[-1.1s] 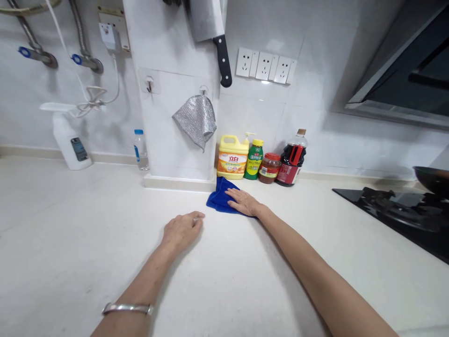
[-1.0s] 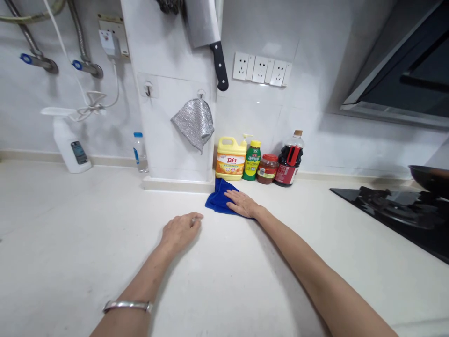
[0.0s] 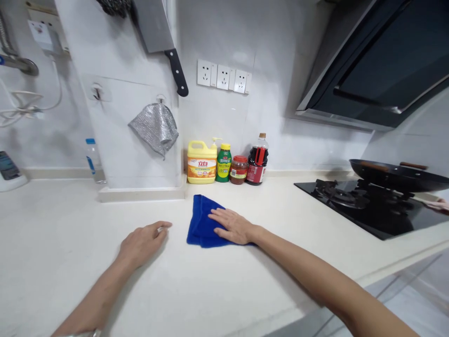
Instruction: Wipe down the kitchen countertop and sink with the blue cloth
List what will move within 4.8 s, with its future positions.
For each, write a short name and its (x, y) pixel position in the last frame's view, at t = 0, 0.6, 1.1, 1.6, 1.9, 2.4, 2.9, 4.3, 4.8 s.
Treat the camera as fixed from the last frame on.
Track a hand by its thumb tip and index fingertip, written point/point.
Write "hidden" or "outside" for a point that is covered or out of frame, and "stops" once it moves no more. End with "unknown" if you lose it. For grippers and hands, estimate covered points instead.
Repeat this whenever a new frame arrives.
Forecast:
blue cloth: (207, 224) (221, 201) (254, 198) (283, 202) (288, 210) (235, 232) (190, 276) (98, 266) (125, 268)
left hand: (163, 229)/(168, 226) (162, 227)/(166, 228) (160, 225)/(163, 227) (160, 224)/(165, 226) (162, 226)/(169, 226) (163, 228)/(170, 226) (163, 229)/(170, 227) (157, 222)/(162, 215) (153, 232)/(143, 224)
right hand: (213, 231)/(207, 216) (222, 205)/(222, 197) (253, 201)/(255, 194) (283, 204)/(287, 198) (284, 214)/(288, 206) (235, 242)/(237, 223) (205, 300)/(194, 261) (115, 285)/(104, 275) (205, 232)/(195, 224)

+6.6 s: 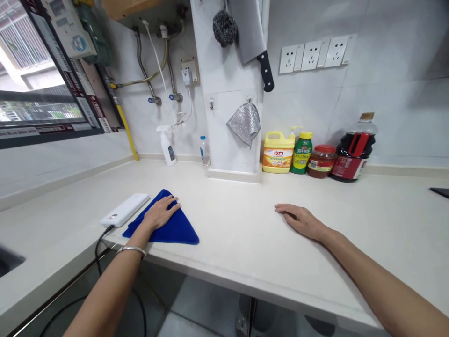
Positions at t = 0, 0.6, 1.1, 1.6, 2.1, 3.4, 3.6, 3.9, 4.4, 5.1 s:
blue cloth: (163, 223) (164, 224) (183, 207) (187, 197) (183, 193) (194, 190) (194, 187) (193, 186) (196, 201) (256, 231)
left hand: (179, 205)/(176, 199) (182, 208)/(178, 199) (199, 194)/(195, 187) (200, 185)/(198, 180) (192, 180)/(187, 177) (204, 184)/(203, 179) (204, 181)/(203, 176) (205, 182)/(202, 176) (210, 196)/(205, 189) (283, 237)/(280, 216)
right hand: (285, 216)/(275, 213) (282, 215)/(271, 208) (284, 216)/(271, 208) (284, 216)/(272, 208) (283, 216)/(271, 208) (282, 215)/(272, 210) (282, 215)/(273, 210) (282, 214)/(272, 210) (281, 213)/(270, 208) (291, 199)/(282, 195)

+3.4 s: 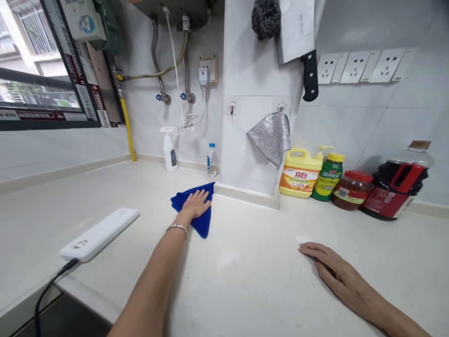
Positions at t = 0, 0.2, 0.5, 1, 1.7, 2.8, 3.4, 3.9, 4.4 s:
blue cloth: (196, 207) (197, 203) (195, 202) (198, 225) (284, 289) (292, 323) (292, 292) (337, 326) outside
left hand: (209, 202)/(208, 193) (210, 197)/(208, 189) (211, 198)/(207, 190) (218, 220)/(210, 208) (330, 310)/(315, 267) outside/(340, 296) (272, 235)/(268, 220) (251, 229)/(254, 222) (255, 230)/(260, 231)
right hand: (316, 265)/(301, 252) (316, 264)/(300, 252) (317, 263)/(300, 252) (314, 260)/(297, 249) (330, 243)/(315, 234) (327, 251)/(316, 248) (334, 243)/(327, 235) (314, 310)/(302, 270) outside/(408, 323)

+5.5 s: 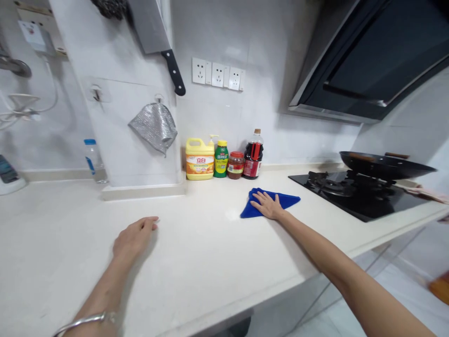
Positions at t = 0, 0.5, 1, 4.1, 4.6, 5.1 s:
blue cloth: (267, 202) (295, 246) (206, 239) (264, 197) (299, 244) (304, 207)
left hand: (149, 220)/(156, 221) (157, 220)/(161, 223) (159, 221)/(161, 223) unknown
right hand: (251, 202)/(252, 195) (277, 249)/(276, 227) (186, 251)/(188, 222) (253, 197)/(254, 188) (292, 252)/(278, 224) (288, 204)/(292, 197)

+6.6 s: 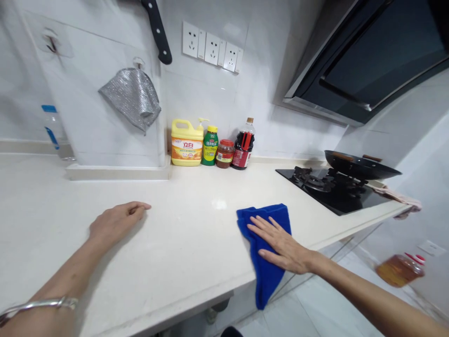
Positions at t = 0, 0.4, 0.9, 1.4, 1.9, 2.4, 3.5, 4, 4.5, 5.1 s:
blue cloth: (266, 243) (272, 203) (238, 183) (187, 198) (214, 251) (276, 232) (187, 186) (192, 233) (240, 228) (187, 201)
left hand: (142, 206)/(145, 208) (141, 207)/(147, 209) (141, 209)/(148, 211) (141, 207)/(144, 206) (139, 211)/(144, 210) (61, 238)/(64, 221) unknown
right hand: (259, 252)/(248, 225) (259, 201)/(261, 192) (219, 178)/(228, 174) (171, 204)/(173, 188) (200, 266)/(194, 229) (263, 234)/(257, 216) (171, 188)/(176, 177) (173, 247)/(175, 216) (226, 236)/(224, 215) (160, 198)/(178, 187)

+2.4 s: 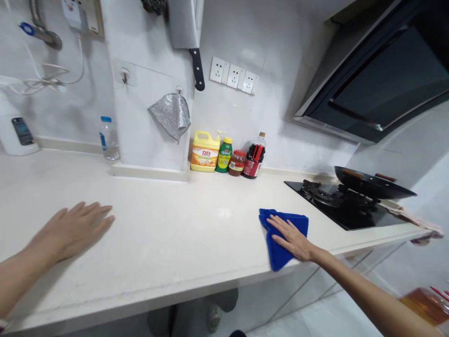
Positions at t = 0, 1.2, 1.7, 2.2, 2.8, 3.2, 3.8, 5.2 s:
blue cloth: (283, 236) (203, 188) (210, 227) (251, 228) (204, 201) (204, 216) (203, 259) (142, 226)
right hand: (272, 236)/(266, 221) (191, 189)/(195, 180) (195, 235)/(196, 212) (238, 233)/(236, 216) (183, 196)/(196, 189) unknown

